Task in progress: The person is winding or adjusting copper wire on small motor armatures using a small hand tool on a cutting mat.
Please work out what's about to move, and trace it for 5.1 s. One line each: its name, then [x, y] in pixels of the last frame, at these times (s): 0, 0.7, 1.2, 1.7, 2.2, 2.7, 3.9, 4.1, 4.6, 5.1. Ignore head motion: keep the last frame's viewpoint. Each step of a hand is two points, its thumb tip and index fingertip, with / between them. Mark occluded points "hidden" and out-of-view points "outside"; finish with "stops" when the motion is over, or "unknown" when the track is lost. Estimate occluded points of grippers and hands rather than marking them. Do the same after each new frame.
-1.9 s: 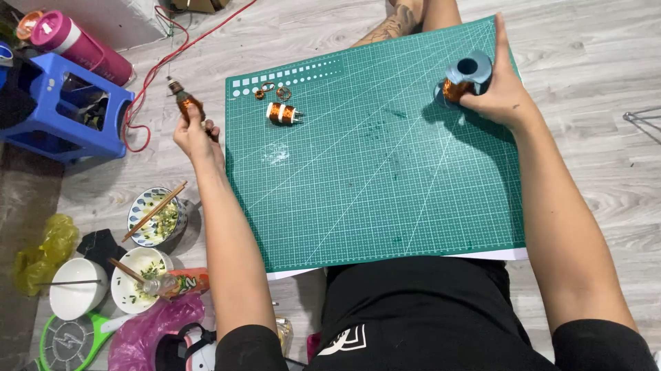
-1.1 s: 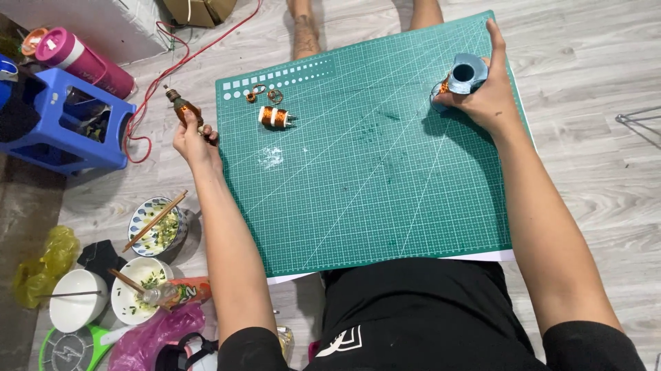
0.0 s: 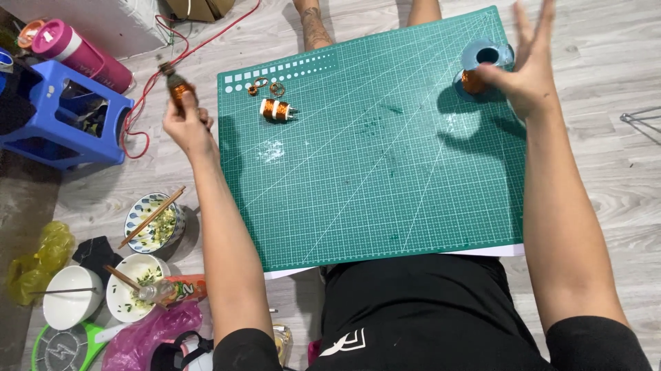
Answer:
dark copper-wound motor armature: [182, 93] [348, 112] [378, 144] [368, 138] [389, 160] [359, 132] [385, 169] [358, 136] [352, 122] [354, 119]
left hand: [187, 89]/[189, 86] [355, 125]/[347, 99] [374, 156]/[378, 126] [372, 145]/[366, 119] [385, 159]/[386, 145] [356, 139]/[352, 117] [383, 171]/[389, 147] [372, 145]/[361, 111] [358, 132]/[342, 109] [358, 133]/[342, 115]
right hand: [477, 72]/outside [369, 131]/[375, 137] [394, 122]/[385, 118] [400, 149]/[398, 148] [406, 114]/[395, 112] [386, 150]/[378, 153] [395, 125]/[388, 125] [392, 130]/[385, 130] [389, 143]/[387, 143] [388, 150]/[392, 142]

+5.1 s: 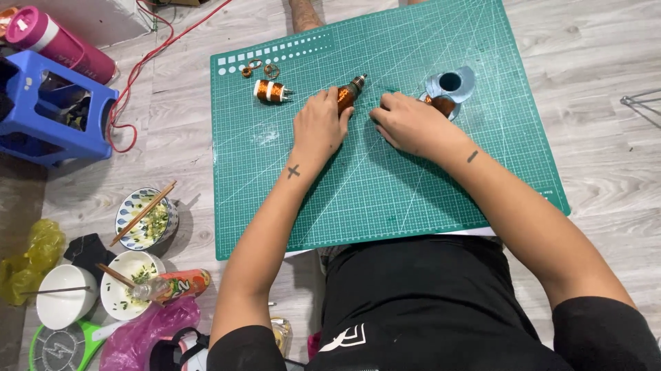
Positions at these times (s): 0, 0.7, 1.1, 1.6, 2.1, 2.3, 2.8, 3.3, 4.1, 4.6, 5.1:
green cutting mat: [372, 126] [373, 127] [373, 127] [373, 127] [373, 127] [373, 127] [373, 127] [372, 116] [374, 100] [359, 70] [359, 70]
left hand: [350, 110]/[333, 92] [348, 115]/[335, 91] [335, 176]/[318, 146] [310, 273]/[308, 277] [322, 282]/[322, 285] [318, 280]/[318, 284] [321, 294]/[325, 298] [164, 224]/[181, 222] [212, 184]/[217, 193] [308, 79]/[293, 54] [355, 74]/[332, 72]
right hand: [381, 126]/[385, 117] [432, 212]/[440, 193] [648, 217]/[653, 186] [511, 243]/[536, 219] [514, 234]/[532, 211] [509, 252]/[530, 219] [566, 192]/[577, 184] [555, 130]/[559, 93] [554, 108]/[561, 68] [494, 28]/[495, 17] [454, 30]/[458, 54]

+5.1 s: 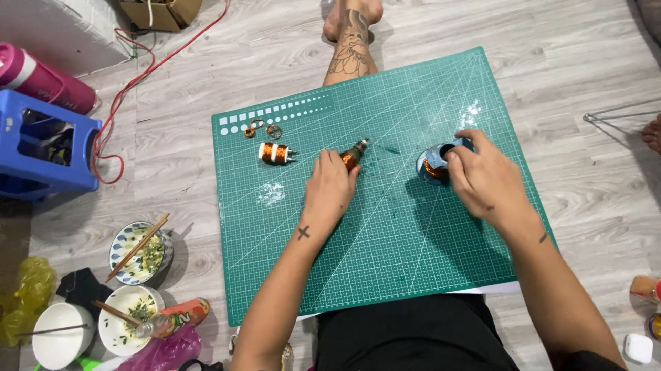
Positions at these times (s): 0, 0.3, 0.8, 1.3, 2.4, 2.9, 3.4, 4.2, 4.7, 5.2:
dark copper-wound motor armature: [350, 159] [338, 154] [310, 144] [306, 143] [190, 157] [236, 141] [334, 154] [332, 157] [340, 162] [376, 188]
blue spool of copper wire: [439, 164] [436, 165] [448, 157] [432, 169] [429, 183] [459, 145] [468, 150] stops
left hand: [359, 166]/[337, 160] [345, 157]/[329, 152] [319, 142]/[312, 140] [316, 142]/[313, 140] [195, 149]/[201, 154] [243, 139]/[247, 136] [353, 160]/[344, 142] [348, 167]/[334, 149] [354, 177]/[337, 156] [360, 188]/[366, 180]
right hand: [449, 155]/[451, 165] [430, 145]/[448, 163] [447, 166]/[460, 157] [432, 178]/[439, 178] [420, 200]/[444, 182] [461, 164]/[467, 143] [364, 176]/[377, 120] [356, 186]/[344, 157] [364, 188]/[357, 185] [384, 162]/[375, 161]

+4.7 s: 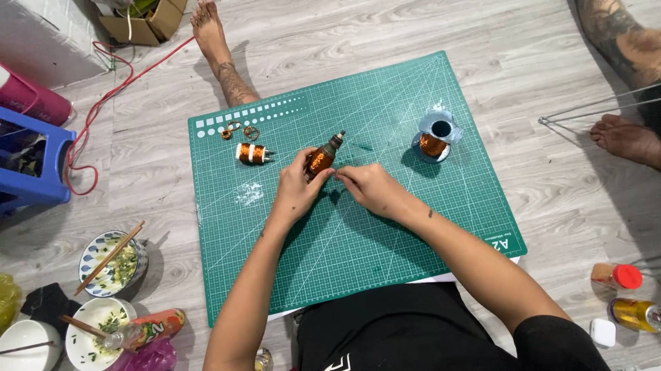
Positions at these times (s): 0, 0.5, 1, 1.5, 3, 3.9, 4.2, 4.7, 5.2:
dark copper-wound motor armature: [321, 160] [356, 183] [322, 161] [361, 191] [339, 186] [307, 152] [277, 137] [198, 131] [183, 134]
blue spool of copper wire: [436, 139] [436, 139] [436, 139] [436, 139] [436, 139] [387, 165] [384, 179] [379, 185] [366, 192]
left hand: [334, 170]/[318, 150] [340, 180]/[345, 172] [322, 165]/[307, 164] [350, 188]/[349, 185] [345, 191]/[345, 170] [320, 156]/[312, 137] [288, 141]/[289, 134] [207, 127]/[212, 124] [193, 130]/[196, 129]
right hand: [344, 179]/[337, 178] [362, 154]/[353, 153] [347, 187]/[348, 190] [368, 161]/[357, 164] [362, 178]/[343, 170] [390, 176]/[401, 159] [388, 170]/[401, 177] [379, 184]/[399, 193] [382, 183]/[382, 194]

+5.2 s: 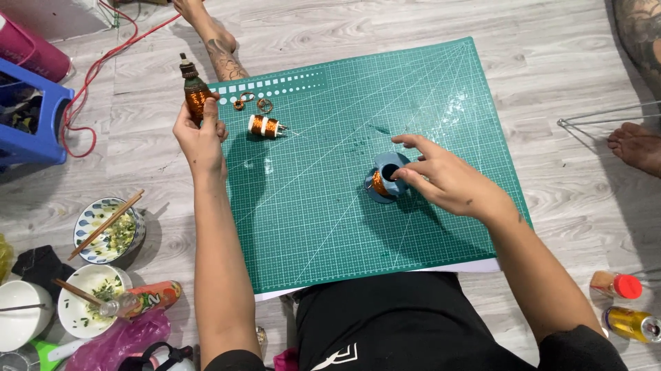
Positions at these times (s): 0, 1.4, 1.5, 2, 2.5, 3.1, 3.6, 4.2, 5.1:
dark copper-wound motor armature: [198, 100] [120, 117] [120, 116] [117, 116] [128, 107] [339, 138] [330, 129] [366, 153] [350, 144]
blue spool of copper wire: [385, 179] [415, 188] [411, 186] [447, 140] [461, 136] stops
left hand: [209, 97]/[211, 97] [129, 109]/[133, 110] [130, 108]/[132, 110] [129, 106]/[132, 108] [142, 101]/[144, 100] [354, 146]/[344, 117] [344, 139]/[330, 118] [353, 161]/[362, 138] [349, 149]/[345, 129]
right hand: [403, 171]/[399, 182] [403, 183]/[433, 186] [395, 189]/[430, 191] [460, 159]/[462, 140] [472, 147]/[484, 120] [362, 158]/[360, 113] [373, 152]/[359, 148] [378, 156]/[365, 153] [375, 165]/[373, 163]

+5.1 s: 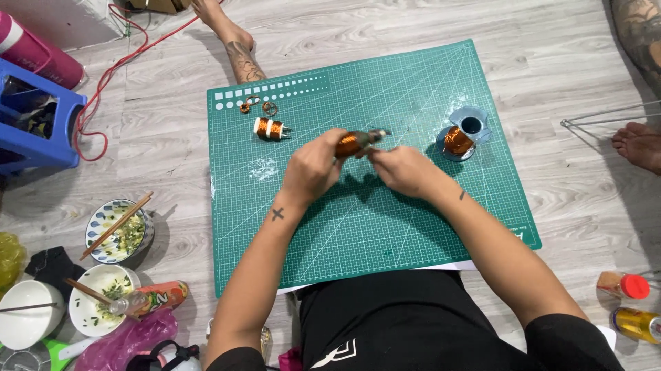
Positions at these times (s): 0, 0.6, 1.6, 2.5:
dark copper-wound motor armature: [350, 144] [376, 169] [348, 145] [338, 139]
left hand: [348, 149]/[345, 129] [366, 168]/[370, 158] [337, 147]/[338, 130] [353, 149]/[340, 125]
right hand: [374, 165]/[373, 163] [390, 137]/[377, 134] [363, 172]/[359, 173] [364, 161]/[360, 161]

